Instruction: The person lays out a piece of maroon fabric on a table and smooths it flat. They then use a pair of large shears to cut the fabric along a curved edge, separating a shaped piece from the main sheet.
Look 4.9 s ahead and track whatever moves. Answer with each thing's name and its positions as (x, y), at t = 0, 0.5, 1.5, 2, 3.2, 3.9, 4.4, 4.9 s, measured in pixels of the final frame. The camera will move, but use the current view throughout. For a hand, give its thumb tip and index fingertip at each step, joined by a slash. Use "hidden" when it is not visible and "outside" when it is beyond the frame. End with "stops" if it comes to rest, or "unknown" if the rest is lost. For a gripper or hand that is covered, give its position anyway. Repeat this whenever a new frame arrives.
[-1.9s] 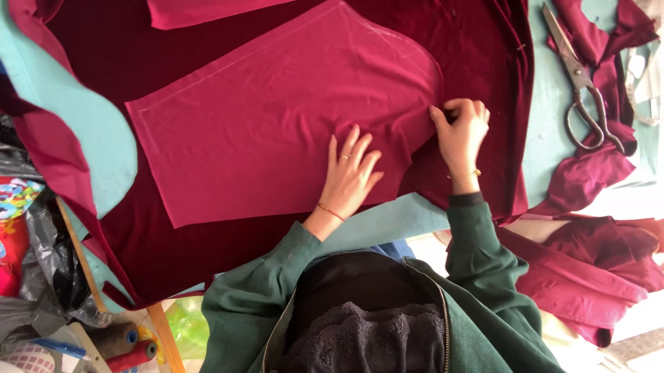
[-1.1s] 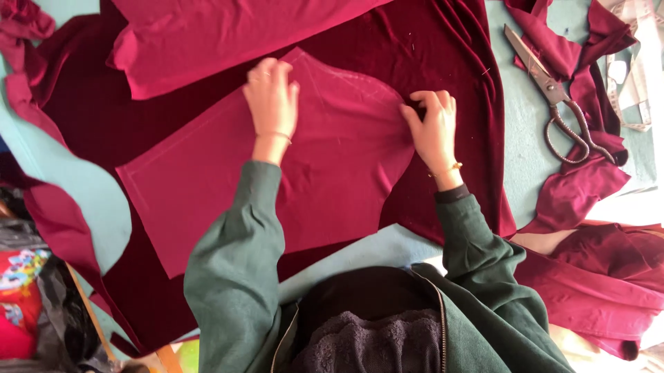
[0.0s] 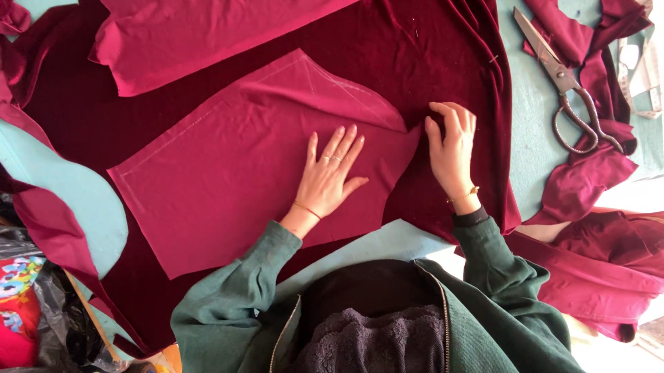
left hand: (366, 175)/(362, 133) (293, 78)/(282, 64) (362, 167)/(349, 129) (368, 183)/(367, 140) (425, 176)/(417, 132) (382, 187)/(373, 151) (406, 208)/(407, 171) (354, 155)/(340, 122)
right hand: (425, 120)/(430, 106) (383, 112)/(393, 114) (363, 131)/(370, 129) (373, 108)/(381, 108) (435, 152)/(445, 130) (406, 71)/(410, 42) (420, 208)/(428, 179) (420, 227)/(427, 199)

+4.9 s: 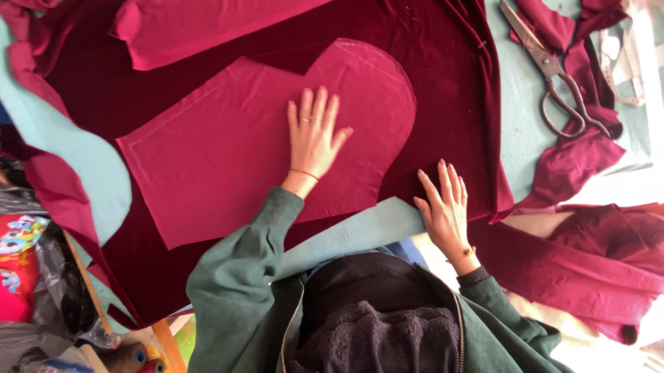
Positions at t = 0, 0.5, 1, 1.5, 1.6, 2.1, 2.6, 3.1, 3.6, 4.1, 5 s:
left hand: (351, 130)/(338, 96) (318, 65)/(303, 27) (381, 188)/(390, 158) (379, 200)/(378, 182) (374, 210)/(370, 201) (365, 199)/(363, 199) (362, 211)/(361, 209) (360, 189)/(361, 180) (356, 183)/(357, 166) (359, 177)/(359, 135) (365, 175)/(366, 133)
right hand: (414, 199)/(420, 172) (418, 198)/(422, 173) (412, 197)/(421, 169) (396, 210)/(400, 188) (389, 212)/(390, 193) (379, 216)/(378, 199) (380, 217)/(378, 200) (379, 216)/(378, 199) (381, 217)/(378, 199) (373, 189)/(378, 155) (401, 188)/(413, 158)

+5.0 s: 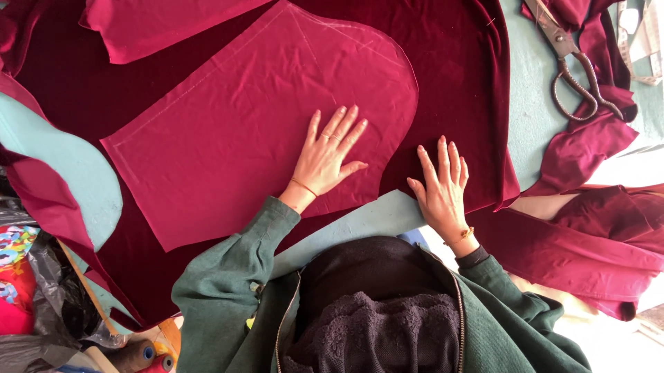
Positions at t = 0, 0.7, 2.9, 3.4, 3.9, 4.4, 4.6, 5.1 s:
large metal tailor's shears: (563, 45) (563, 45) (445, 219) (348, 298) (395, 290) (381, 272) (378, 263) (374, 245)
left hand: (369, 167)/(369, 123) (389, 205)/(401, 164) (174, 273)/(129, 271) (186, 282)/(144, 275) (332, 269)/(328, 245) (375, 223)/(384, 187) (376, 217)/(382, 182) (371, 203)/(380, 175)
right hand: (407, 181)/(420, 148) (416, 158)/(433, 123) (423, 253)/(427, 230) (350, 328)/(346, 297) (414, 314)/(387, 283) (400, 292)/(361, 288) (386, 287)/(356, 276) (366, 269)/(367, 248)

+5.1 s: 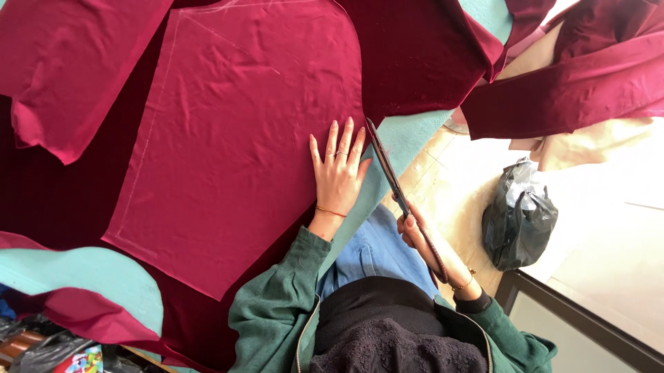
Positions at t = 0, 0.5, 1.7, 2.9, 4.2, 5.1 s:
large metal tailor's shears: (398, 193) (397, 192) (377, 180) (367, 167) (369, 156) (369, 138)
left hand: (373, 158)/(364, 128) (369, 151)/(365, 129) (355, 145)/(360, 131) (352, 142)/(357, 129) stops
right hand: (404, 219)/(395, 201) (406, 207)/(387, 211) (376, 198)/(366, 206) (368, 178)/(351, 189) (370, 173)/(352, 185) (367, 154)/(352, 175)

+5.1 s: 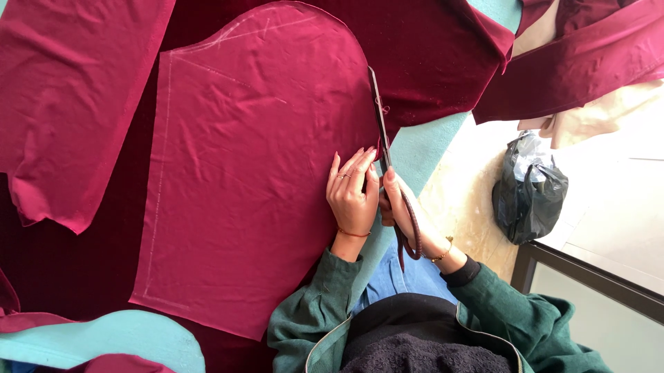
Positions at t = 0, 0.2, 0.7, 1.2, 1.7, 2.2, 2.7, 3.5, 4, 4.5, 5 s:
large metal tailor's shears: (386, 153) (386, 153) (388, 137) (395, 127) (395, 111) (400, 92) (403, 72) (398, 50) (395, 34) (397, 15) (377, 3)
left hand: (370, 164)/(375, 151) (371, 164)/(375, 151) (370, 164)/(375, 152) (370, 162)/(376, 151) (370, 163)/(376, 151) (371, 162)/(376, 151) (369, 162)/(375, 150) (373, 163)/(378, 149) (383, 155)/(379, 138) (324, 35)/(288, 4) (315, 29)/(274, 7)
right hand: (387, 171)/(373, 192) (387, 168)/(374, 190) (389, 147)/(376, 170) (396, 140)/(388, 162) (395, 120)/(399, 147) (398, 102)/(406, 127) (405, 81)/(417, 107) (406, 56)/(418, 83) (401, 42)/(424, 59) (410, 17)/(425, 45) (392, 2)/(407, 30)

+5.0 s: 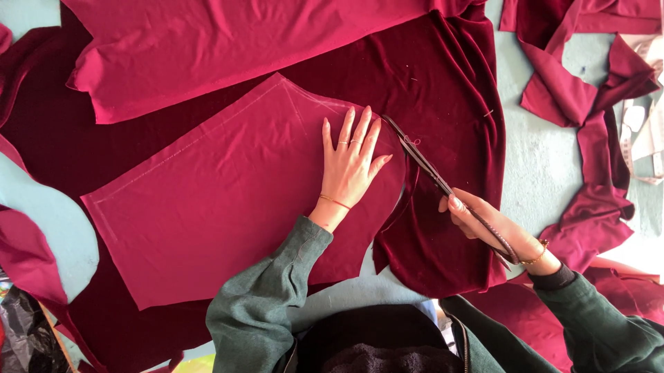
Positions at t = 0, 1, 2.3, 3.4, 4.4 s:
large metal tailor's shears: (442, 184) (444, 152) (417, 122) (391, 123) (349, 120)
left hand: (391, 154)/(380, 119) (365, 148)/(350, 112) (339, 140)/(318, 100) (304, 116)/(279, 78) (281, 90)/(268, 62)
right hand: (450, 197)/(445, 218) (453, 173)/(454, 186) (429, 136)/(432, 152) (396, 138)/(418, 146) (357, 136)/(370, 156)

